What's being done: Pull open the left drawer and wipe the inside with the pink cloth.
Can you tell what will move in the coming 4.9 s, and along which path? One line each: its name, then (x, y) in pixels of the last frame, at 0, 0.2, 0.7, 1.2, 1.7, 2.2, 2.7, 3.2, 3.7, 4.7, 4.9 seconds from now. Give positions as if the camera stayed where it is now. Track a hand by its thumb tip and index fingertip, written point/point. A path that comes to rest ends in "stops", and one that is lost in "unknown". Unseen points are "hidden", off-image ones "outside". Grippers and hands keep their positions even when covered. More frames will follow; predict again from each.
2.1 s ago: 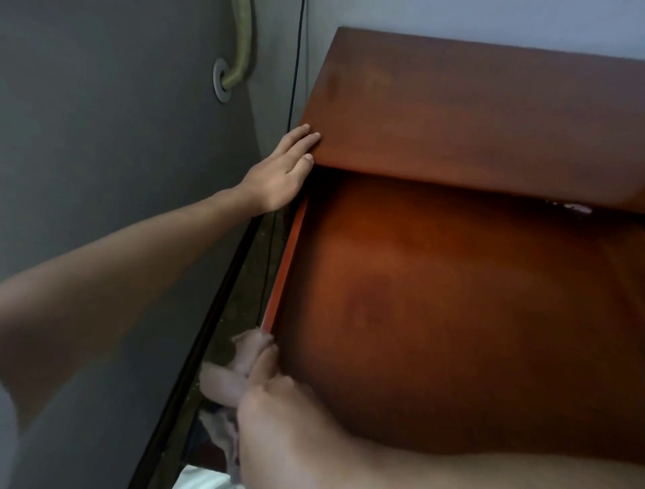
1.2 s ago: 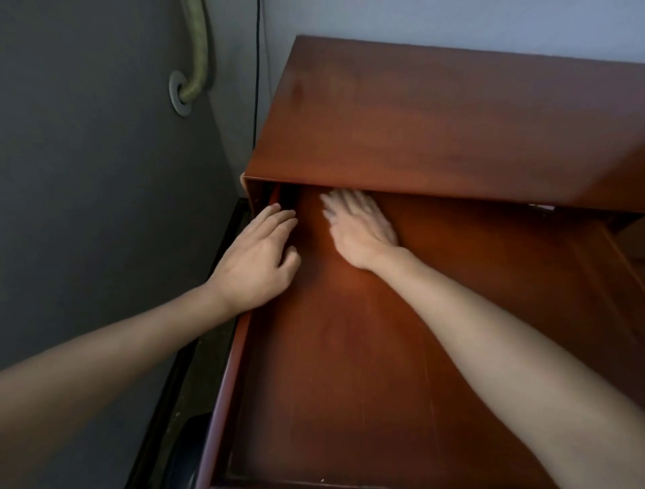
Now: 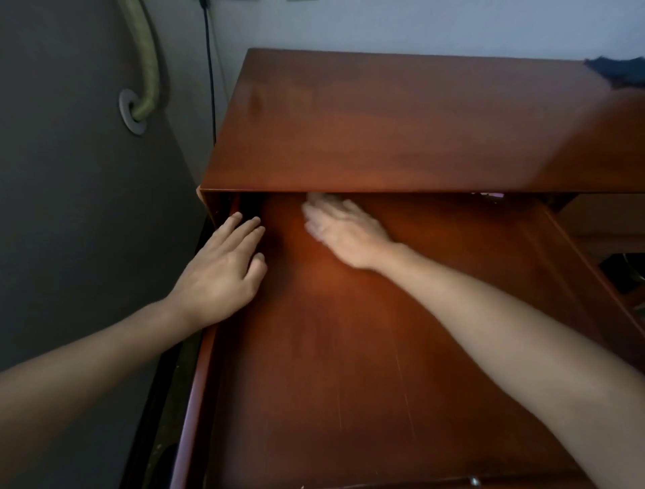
pink cloth: (319, 214) (313, 244) (308, 309) (346, 269) (357, 272) (364, 265) (401, 294) (395, 266) (406, 329) (402, 264) (373, 267)
left hand: (263, 254)/(261, 221) (287, 273)/(284, 242) (289, 270)/(300, 242) (292, 271)/(297, 244) (329, 253)/(316, 260) (312, 243)/(304, 250) (348, 282)/(365, 256) (359, 206)/(338, 221) (383, 331)/(356, 340) (320, 251)/(329, 227) (314, 246)/(332, 225)
right hand: (312, 223)/(307, 201) (313, 258)/(301, 232) (318, 327)/(295, 294) (350, 283)/(334, 275) (383, 230)/(384, 225) (424, 224)/(416, 237) (438, 241)/(437, 248) (457, 188)/(454, 205) (511, 340)/(469, 343) (382, 244)/(396, 211) (349, 249)/(352, 214)

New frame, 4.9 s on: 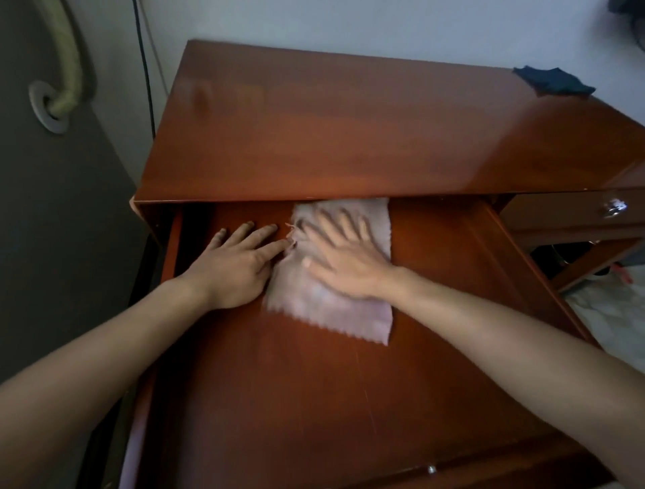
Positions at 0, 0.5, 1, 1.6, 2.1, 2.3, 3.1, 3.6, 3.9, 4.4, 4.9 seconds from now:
pink cloth: (333, 274) (290, 377) (369, 371) (395, 287) (288, 425) (400, 297) (390, 275) (407, 259) (447, 299) (525, 322) (486, 258)
left hand: (270, 257)/(289, 233) (277, 246)/(283, 223) (287, 263)/(283, 231) (283, 261)/(283, 230) (280, 263)/(279, 232) (286, 267)/(279, 231) (341, 253)/(334, 224) (348, 262)/(336, 226) (354, 266)/(348, 229) stops
right hand: (307, 257)/(308, 220) (252, 380)/(247, 312) (351, 421)/(321, 353) (369, 262)/(377, 247) (283, 471)/(241, 414) (368, 289)/(377, 243) (361, 247)/(396, 224) (387, 234)/(431, 224) (418, 277)/(438, 239) (512, 302)/(555, 266) (491, 221)/(515, 246)

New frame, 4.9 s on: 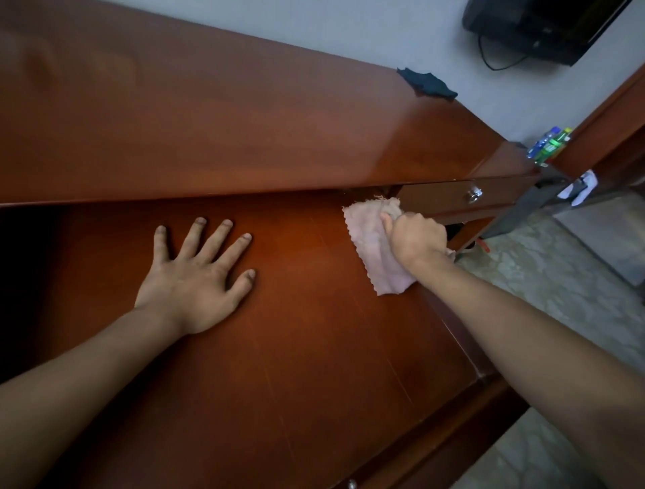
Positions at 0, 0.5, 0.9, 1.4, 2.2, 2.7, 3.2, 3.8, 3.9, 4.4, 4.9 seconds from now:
pink cloth: (383, 245) (384, 230) (398, 251) (440, 315) (468, 360) (457, 380) (463, 344) (301, 398) (202, 439) (321, 362) (385, 320)
left hand: (255, 267)/(248, 227) (255, 271)/(248, 229) (267, 267)/(251, 227) (372, 290)/(361, 250) (372, 290)/(362, 249) (370, 292)/(361, 252) (352, 264)/(344, 230) (295, 288)/(307, 255) (291, 286)/(303, 253) (283, 280)/(296, 247) (284, 278)/(295, 243)
right hand: (385, 211)/(406, 232) (366, 215)/(392, 231) (388, 235)/(409, 241) (427, 294)/(452, 304) (468, 386)/(478, 397) (484, 430)/(440, 405) (499, 361)/(468, 368) (281, 450)/(266, 432) outside/(142, 475) unknown

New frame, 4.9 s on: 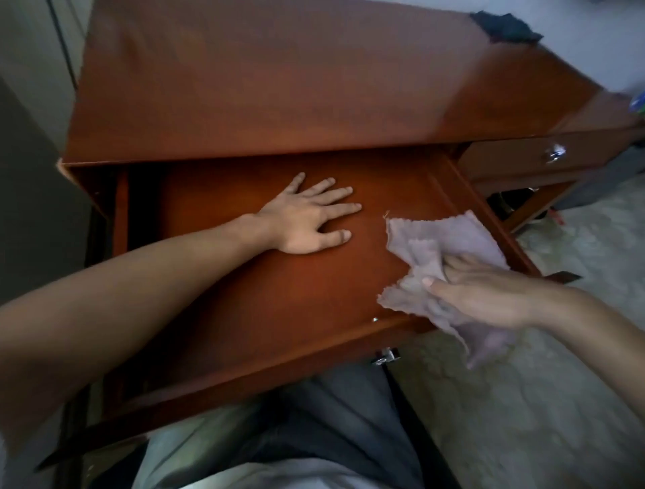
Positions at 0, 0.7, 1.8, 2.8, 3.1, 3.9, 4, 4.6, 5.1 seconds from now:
pink cloth: (448, 274) (425, 228) (249, 390) (320, 262) (359, 107) (228, 108) (271, 112) (325, 111) (375, 111)
wide wooden drawer: (307, 257) (307, 257) (307, 257) (307, 257) (307, 257) (307, 257) (307, 257) (327, 222) (306, 183)
left hand: (349, 232)/(359, 201) (332, 212)/(320, 179) (300, 227)/(309, 201) (246, 204)/(244, 168) (262, 192)/(237, 141) (228, 205)/(216, 147) (336, 260)/(301, 191) (366, 295)/(364, 175) (302, 176)/(263, 133)
right hand: (422, 281)/(414, 251) (398, 230)/(402, 192) (243, 409)/(201, 364) (317, 248)/(311, 244) (370, 82)/(366, 81) (249, 142)/(235, 125) (296, 135)/(279, 119) (349, 158)/(323, 115) (379, 88)/(374, 106)

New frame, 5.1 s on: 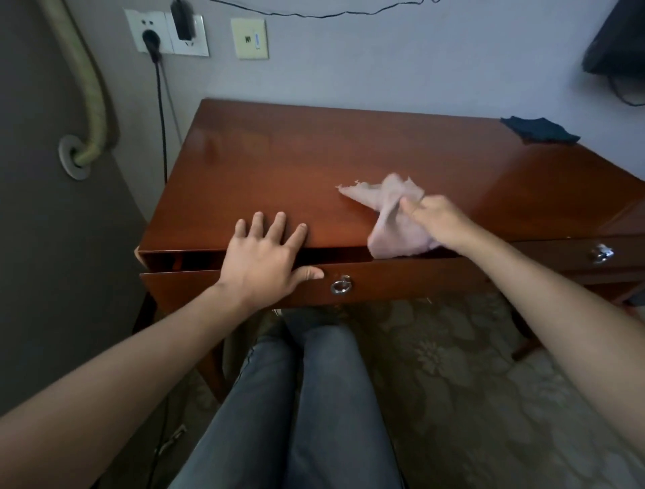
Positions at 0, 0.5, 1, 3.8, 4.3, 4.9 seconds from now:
pink cloth: (396, 214) (305, 173) (151, 198) (149, 207) (177, 164) (180, 148)
wide wooden drawer: (328, 275) (321, 268) (298, 263) stops
left hand: (323, 270)/(295, 229) (309, 251)/(289, 244) (116, 158)/(105, 163) (166, 204)/(153, 177) (192, 165)/(184, 144) (187, 141)/(180, 130)
right hand: (399, 197)/(396, 209) (300, 145)/(313, 155) (149, 181)/(165, 184) (181, 163)/(184, 151) (189, 156)/(193, 142) (202, 155)/(207, 140)

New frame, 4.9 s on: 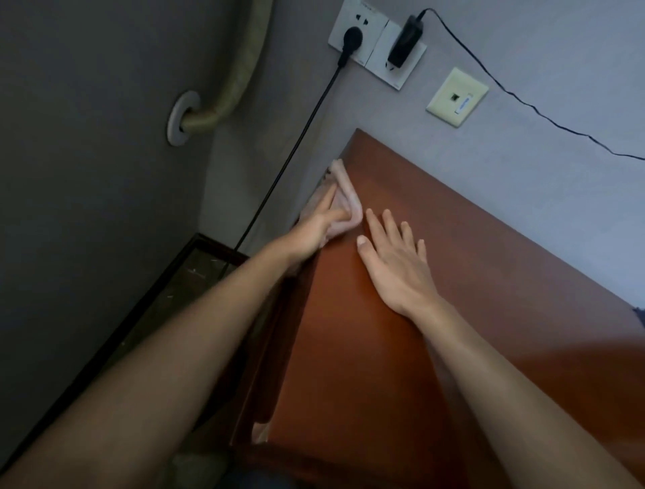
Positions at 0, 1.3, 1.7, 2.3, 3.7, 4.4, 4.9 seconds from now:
pink cloth: (333, 202) (316, 205) (327, 169) (320, 192) (241, 407) (250, 432) (269, 460)
left hand: (355, 208)/(340, 173) (324, 217)/(322, 206) (337, 167)/(343, 172) (332, 183)/(331, 189) (248, 412)/(249, 377) (275, 455)/(251, 404) (336, 486)/(288, 470)
right hand: (363, 234)/(370, 208) (366, 195)/(379, 176) (367, 194)/(380, 176) (365, 196)/(379, 177) (354, 246)/(368, 220) (370, 329)/(371, 283) (384, 411)/(381, 346)

